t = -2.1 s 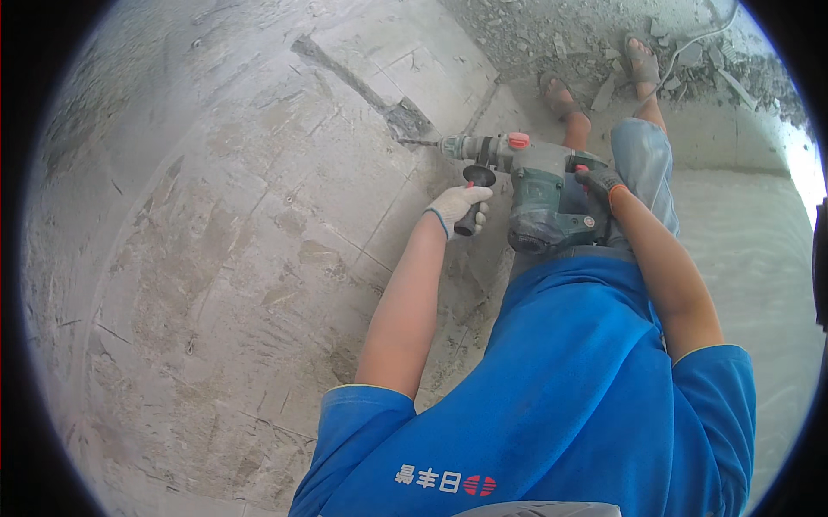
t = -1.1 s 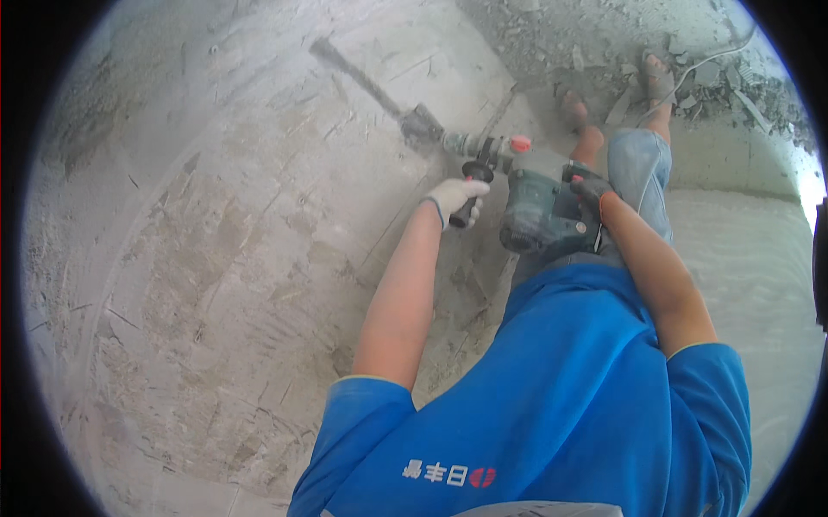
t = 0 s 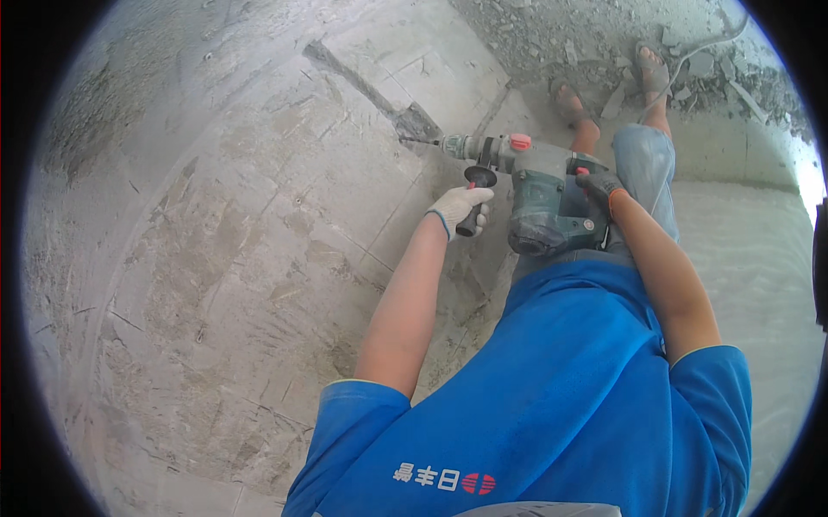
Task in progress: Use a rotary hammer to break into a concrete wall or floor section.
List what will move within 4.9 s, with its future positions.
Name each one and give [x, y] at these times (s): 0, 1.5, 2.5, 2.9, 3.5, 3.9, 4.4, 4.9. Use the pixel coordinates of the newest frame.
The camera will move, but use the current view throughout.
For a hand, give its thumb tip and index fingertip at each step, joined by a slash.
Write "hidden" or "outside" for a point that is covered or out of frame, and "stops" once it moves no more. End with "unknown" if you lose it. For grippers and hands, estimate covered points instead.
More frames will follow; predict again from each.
green and grey rotary hammer: [537, 181] [519, 179] [540, 142] [534, 169] [534, 147] [538, 179] [552, 180] [534, 172]
left hand: [487, 195]/[481, 199] [472, 185]/[466, 190] [502, 187]/[497, 188] [487, 200]/[481, 202] [493, 192]/[491, 198] [487, 205]/[483, 209] [500, 206]/[495, 208] [483, 198]/[478, 199]
right hand: [576, 182]/[573, 172] [557, 180]/[551, 173] [582, 119]/[580, 102] [578, 164]/[585, 162] [582, 135]/[580, 115] [588, 176]/[592, 172] [601, 181]/[608, 182] [583, 172]/[591, 170]

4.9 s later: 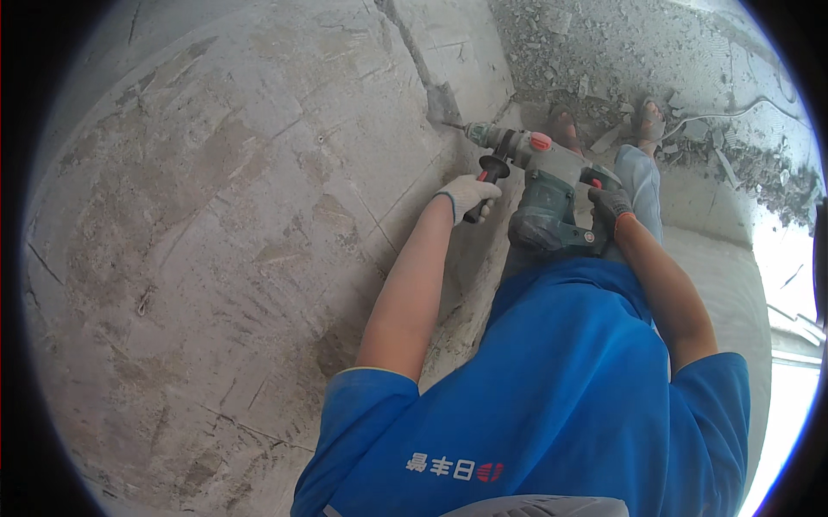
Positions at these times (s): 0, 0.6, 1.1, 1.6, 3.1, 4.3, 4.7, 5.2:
green and grey rotary hammer: [550, 181] [573, 169] [540, 180] [547, 168] [516, 159] [522, 158] [530, 159] [534, 174]
left hand: [501, 192]/[494, 192] [527, 211]/[523, 207] [522, 164]/[523, 151] [513, 164]/[517, 165] [504, 155]/[503, 142] [508, 166]/[510, 144] [505, 173]/[503, 149] [505, 156]/[506, 150]
right hand: [590, 193]/[594, 193] [631, 180]/[648, 161] [593, 238]/[600, 201] [603, 192]/[599, 183] [547, 195]/[548, 185] [557, 191]/[555, 178] [557, 205]/[560, 196] [567, 219]/[569, 204]

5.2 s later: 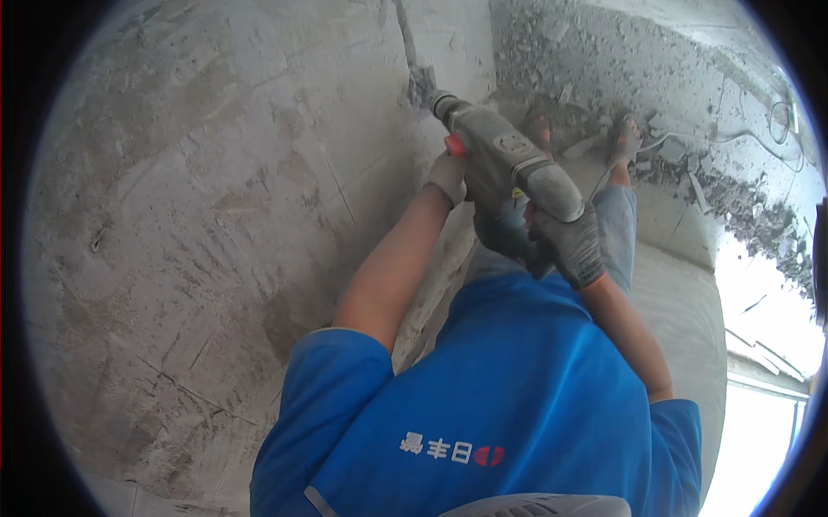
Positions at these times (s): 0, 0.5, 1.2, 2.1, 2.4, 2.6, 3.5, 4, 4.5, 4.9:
green and grey rotary hammer: [502, 165] [482, 172] [507, 173] [512, 182] [522, 175] [521, 173] [476, 181] [480, 190] [509, 182] [501, 183]
left hand: [474, 146]/[476, 140] [473, 155]/[472, 140] [477, 162]/[481, 153] [477, 168]/[481, 159] [487, 154]/[489, 143] [503, 162]/[501, 143] [475, 168]/[488, 157] [466, 163]/[477, 152] [476, 163]/[479, 149] [470, 162]/[469, 147]
right hand: [531, 209]/[534, 195] [498, 233]/[501, 212] [544, 217]/[543, 211] [544, 233]/[546, 222] [556, 217]/[556, 213] [553, 215]/[555, 198] [490, 243]/[494, 211] [508, 245]/[512, 211] [537, 230]/[543, 203] [528, 223]/[536, 203]

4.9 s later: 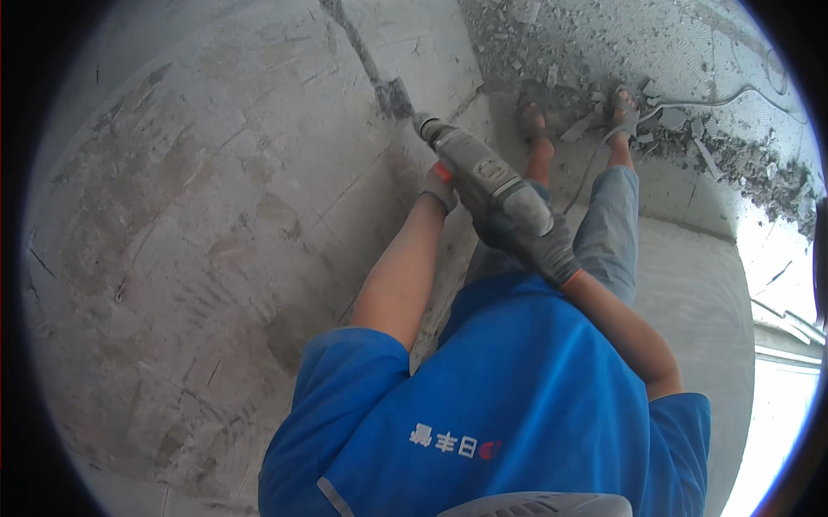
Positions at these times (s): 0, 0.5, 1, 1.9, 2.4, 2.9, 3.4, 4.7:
green and grey rotary hammer: [488, 181] [488, 177] [483, 161] [501, 172] [521, 144] [533, 150] [530, 148] [508, 181]
left hand: [460, 163]/[459, 148] [452, 173]/[457, 160] [450, 153]/[453, 140] [460, 161]/[458, 156] [479, 155]/[478, 146] [490, 158]/[482, 166] [496, 166]/[489, 171] [472, 186]/[465, 187]
right hand: [510, 221]/[518, 199] [518, 224]/[524, 201] [524, 197]/[526, 175] [536, 213]/[533, 195] [586, 133]/[571, 125] [585, 139]/[571, 143] [558, 138]/[563, 137] [539, 183]/[538, 176]

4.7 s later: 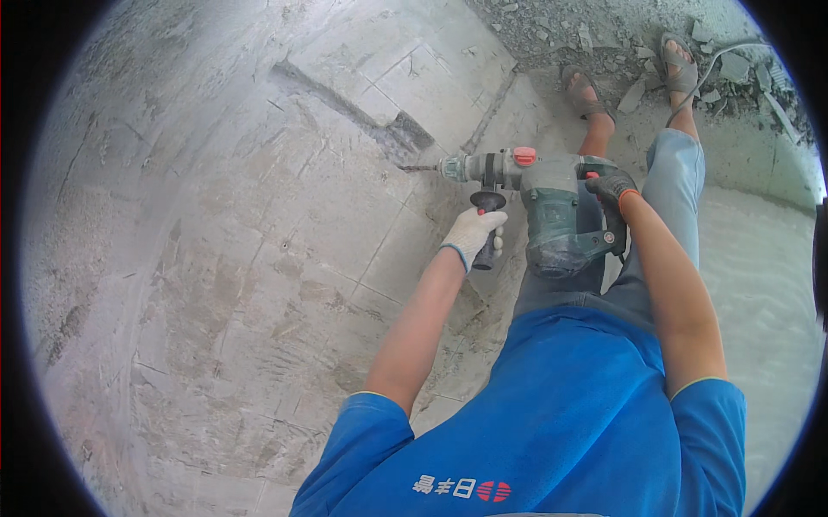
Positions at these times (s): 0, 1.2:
green and grey rotary hammer: [550, 194] [550, 174]
right hand: [590, 186]/[591, 173] [584, 163]/[589, 150]

